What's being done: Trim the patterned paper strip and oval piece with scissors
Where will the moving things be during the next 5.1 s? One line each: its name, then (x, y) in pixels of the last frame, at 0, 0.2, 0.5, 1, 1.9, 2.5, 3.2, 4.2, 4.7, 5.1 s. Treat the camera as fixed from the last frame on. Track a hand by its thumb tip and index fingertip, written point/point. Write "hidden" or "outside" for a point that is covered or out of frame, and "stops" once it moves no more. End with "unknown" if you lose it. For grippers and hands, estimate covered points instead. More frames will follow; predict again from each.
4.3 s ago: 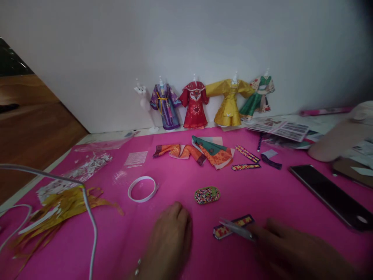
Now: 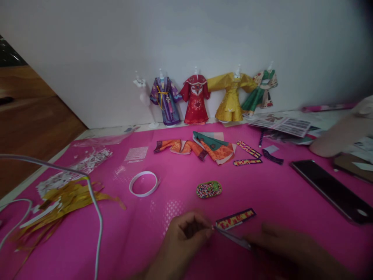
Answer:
tiny pearl sticker piece: (212, 227) (211, 226) (213, 229) (212, 228) (213, 231) (212, 230) (212, 228) (214, 238) (212, 235) (211, 235)
left hand: (215, 231)/(208, 235) (212, 229)/(205, 234) (213, 232)/(207, 237) (213, 230)/(206, 237) (214, 232)/(208, 240) (215, 232)/(208, 239) (217, 232)/(209, 238) (216, 240)/(210, 242) (214, 234)/(211, 243) (216, 235)/(209, 245)
right hand: (256, 264)/(239, 240) (265, 262)/(241, 236) (277, 264)/(242, 239) unknown

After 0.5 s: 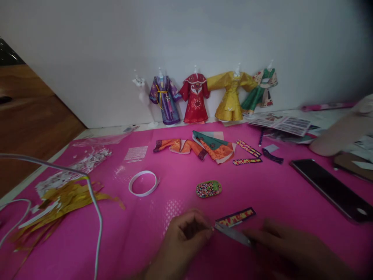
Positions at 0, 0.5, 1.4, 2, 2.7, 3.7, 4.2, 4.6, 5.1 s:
small scissors with red handles: (246, 240) (246, 242) (247, 246) (247, 247) (247, 245) (247, 250) stops
tiny pearl sticker piece: (213, 229) (211, 228) (212, 231) (212, 230) (212, 227) (213, 237) (211, 234) stops
left hand: (213, 232)/(207, 237) (212, 230)/(206, 236) (214, 231)/(208, 239) (214, 232)/(208, 238) (216, 232)/(208, 237) (215, 240)/(210, 242) (214, 234)/(210, 243) (215, 234)/(209, 245) (216, 236)/(210, 245)

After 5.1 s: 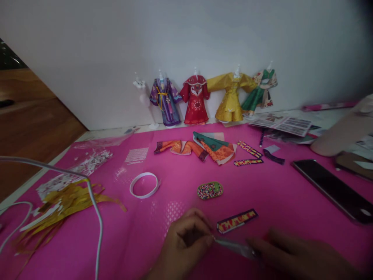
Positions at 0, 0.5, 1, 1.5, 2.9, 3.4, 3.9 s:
right hand: (262, 272)/(247, 244) (265, 261)/(248, 244) (262, 271)/(247, 245) (265, 268)/(247, 243) unknown

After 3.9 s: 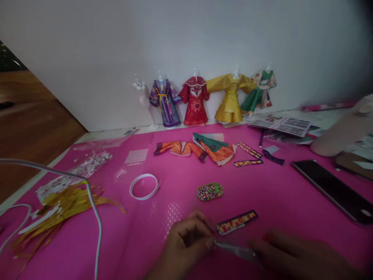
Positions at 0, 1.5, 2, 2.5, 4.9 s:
right hand: (267, 277)/(248, 250) (258, 249)/(256, 258) (262, 264)/(248, 253) (265, 263)/(247, 249) (263, 261)/(249, 253)

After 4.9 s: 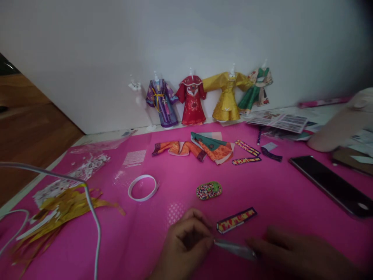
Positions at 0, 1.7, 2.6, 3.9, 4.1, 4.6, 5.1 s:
small scissors with red handles: (249, 254) (249, 253) (250, 254) (254, 233) stops
left hand: (216, 239)/(212, 247) (216, 240)/(213, 249) (216, 233)/(211, 244) (219, 260)/(230, 261) (221, 262)/(226, 264) (223, 262)/(227, 265) (221, 257)/(222, 266)
right hand: (263, 258)/(248, 250) (261, 264)/(247, 248) (266, 263)/(248, 245) (276, 246)/(255, 241) (273, 245)/(255, 242) (272, 242)/(250, 233) (274, 240)/(249, 231)

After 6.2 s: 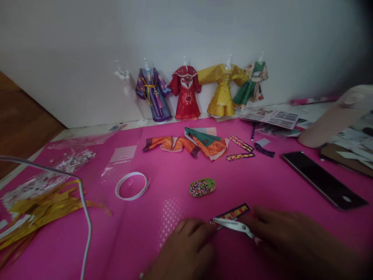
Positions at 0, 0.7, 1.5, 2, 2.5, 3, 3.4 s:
small scissors with red handles: (245, 229) (246, 227) (244, 230) (244, 240) (242, 246) stops
left hand: (219, 255)/(213, 261) (218, 256)/(213, 256) (211, 238)/(209, 243) (209, 240)/(199, 245) (208, 239)/(196, 244) (210, 242)/(199, 245) (211, 242)/(202, 248)
right hand: (264, 236)/(241, 227) (266, 237)/(242, 227) (264, 243)/(234, 226) (252, 259)/(235, 238) (254, 257)/(237, 242) (254, 259)/(237, 240) (258, 258)/(239, 241)

